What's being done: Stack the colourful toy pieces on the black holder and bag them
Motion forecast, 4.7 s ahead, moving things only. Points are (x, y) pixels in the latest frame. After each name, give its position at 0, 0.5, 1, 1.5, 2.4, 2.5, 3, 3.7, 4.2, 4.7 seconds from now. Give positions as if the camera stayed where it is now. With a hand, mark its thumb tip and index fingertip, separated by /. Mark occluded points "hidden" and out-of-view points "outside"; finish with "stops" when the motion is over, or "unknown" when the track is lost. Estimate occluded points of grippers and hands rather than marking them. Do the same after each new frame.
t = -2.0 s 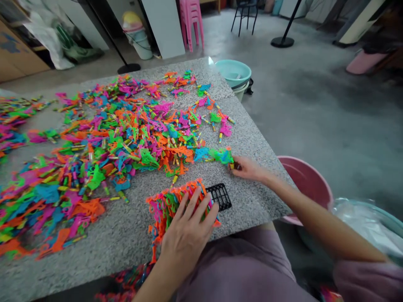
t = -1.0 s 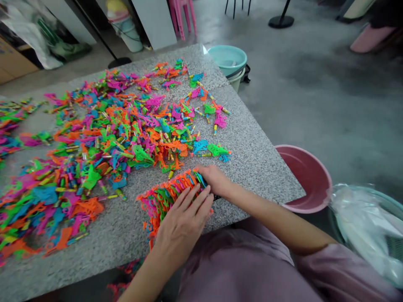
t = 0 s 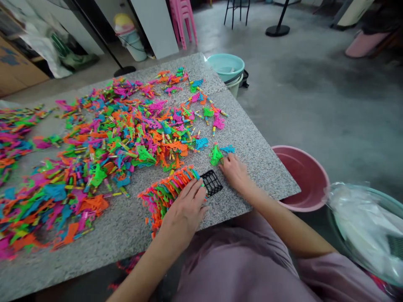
black holder with stacked toy guns: (186, 195) (186, 195) (186, 195) (186, 195) (186, 195) (186, 195) (186, 195) (186, 195) (186, 195) (177, 195)
green toy gun with orange tip: (218, 154) (223, 185) (204, 188) (198, 187) (198, 187) (198, 187) (198, 187) hidden hidden hidden
pink toy gun: (219, 122) (219, 122) (219, 122) (219, 122) (219, 122) (219, 122) (228, 143) (193, 172) (187, 178) (187, 178)
blue toy gun: (201, 143) (201, 143) (201, 143) (201, 143) (201, 143) (201, 143) (201, 143) (201, 143) (206, 148) (222, 183)
left hand: (206, 202)/(209, 194) (204, 203)/(210, 195) (203, 206)/(207, 186) (198, 200)/(205, 191) (197, 206)/(205, 197) (198, 205)/(205, 196) (200, 207)/(205, 198) (198, 208)/(209, 197) (199, 208)/(208, 196) (203, 204)/(209, 194)
right hand: (224, 164)/(224, 163) (213, 196)/(212, 195) (213, 196)/(207, 193) (212, 138)/(210, 131) (295, 154)/(298, 147) (262, 148)/(265, 142) (232, 157)/(233, 158) (200, 182)/(197, 181) (209, 140)/(207, 143) (211, 197)/(210, 195)

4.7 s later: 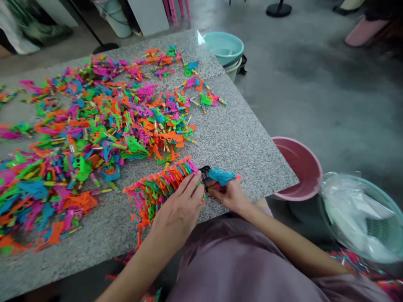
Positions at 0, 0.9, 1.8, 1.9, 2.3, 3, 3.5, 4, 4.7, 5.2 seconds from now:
black holder with stacked toy guns: (174, 191) (170, 197) (169, 199) (167, 199) (167, 199) (167, 199) (167, 199) (167, 199) (161, 199) (161, 199)
blue toy gun: (222, 176) (200, 181) (195, 189) (195, 189) (195, 189) (195, 189) hidden hidden hidden hidden
blue and orange toy gun: hidden hidden (205, 147) (204, 155) (215, 155) (213, 171) (195, 179) (190, 177) hidden hidden
orange toy gun: hidden hidden (185, 144) (185, 144) (185, 144) (185, 144) (185, 144) (184, 144) (213, 183) (198, 190)
left hand: (203, 200)/(208, 189) (205, 201)/(201, 173) (200, 209)/(203, 196) (198, 211)/(201, 200) (198, 208)/(200, 196) (198, 209)/(199, 196) (195, 210)/(202, 199) (192, 208)/(199, 198) (195, 205)/(199, 197) (195, 202)/(197, 184)
right hand: (209, 191)/(208, 189) (205, 189)/(202, 183) (208, 164)/(209, 164) (209, 169)/(213, 166) (207, 178)/(209, 173) (202, 180)/(202, 174) (197, 180)/(193, 178) (194, 135)/(190, 137) (204, 194)/(204, 191) (203, 195)/(200, 189)

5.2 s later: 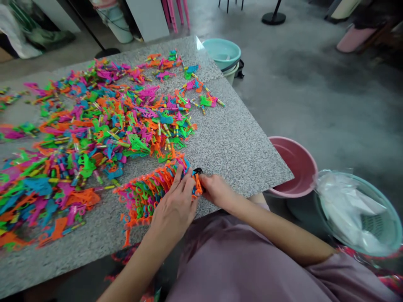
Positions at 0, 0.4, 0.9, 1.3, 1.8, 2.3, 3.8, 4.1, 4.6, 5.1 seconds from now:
green and pink toy gun: hidden hidden (205, 132) (203, 132) (220, 157) (197, 172) hidden hidden hidden hidden
green and blue toy gun: hidden hidden (191, 154) (191, 154) (191, 154) (191, 154) (214, 148) (217, 173) (199, 178) hidden
left hand: (195, 195)/(197, 177) (200, 193)/(201, 183) (193, 197)/(198, 185) (196, 193)/(199, 182) (198, 193)/(200, 184) (196, 194)/(200, 183) (192, 195)/(199, 186) (195, 194)/(201, 184) (197, 194)/(200, 175) (203, 197)/(199, 173)
right hand: (203, 190)/(200, 185) (202, 171)/(199, 165) (210, 145)/(212, 146) (213, 136)/(212, 133) (211, 170)/(213, 166) (196, 175)/(190, 169) (224, 155)/(222, 152) (207, 186)/(205, 185) (206, 188)/(203, 183) unknown

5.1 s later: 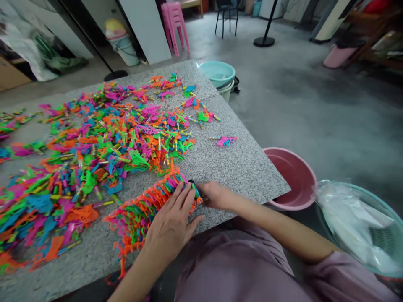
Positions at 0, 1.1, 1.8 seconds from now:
pink and blue toy gun: (225, 141) (227, 160) (198, 180)
left hand: (200, 212)/(196, 188) (191, 213)/(194, 196) (186, 211)/(194, 197)

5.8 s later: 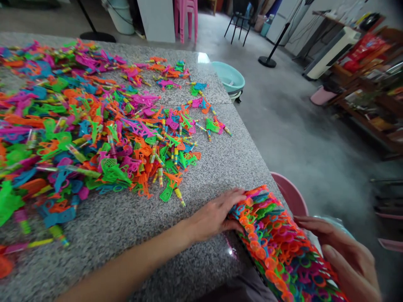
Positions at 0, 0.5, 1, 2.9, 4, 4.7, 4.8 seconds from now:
black holder with stacked toy guns: (283, 247) (305, 268) (307, 263) (284, 262) stops
clear plastic bag: hidden hidden hidden hidden outside (359, 243) (400, 275)
left hand: (243, 232)/(250, 197) (243, 222)/(250, 196) (252, 215)/(256, 195) outside outside (379, 208)/(364, 196) (376, 216)/(360, 206)
right hand: (318, 245)/(303, 226) (336, 246)/(319, 226) (381, 287)/(332, 253) unknown

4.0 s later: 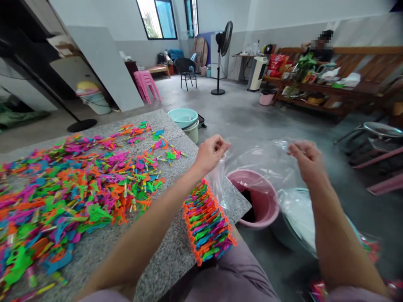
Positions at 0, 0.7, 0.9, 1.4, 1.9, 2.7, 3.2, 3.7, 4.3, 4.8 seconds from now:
black holder with stacked toy guns: (207, 221) (207, 221) (207, 221) (207, 221) (207, 221) (207, 221) (209, 238) (212, 257) (213, 254) outside
clear plastic bag: (257, 170) (276, 196) (298, 204) (251, 154) (202, 141) hidden hidden (202, 204) (207, 227) (186, 281)
left hand: (233, 145)/(226, 150) (267, 167)/(264, 163) (275, 173)/(270, 171) (245, 138)/(245, 141) (174, 144)/(172, 141) unknown

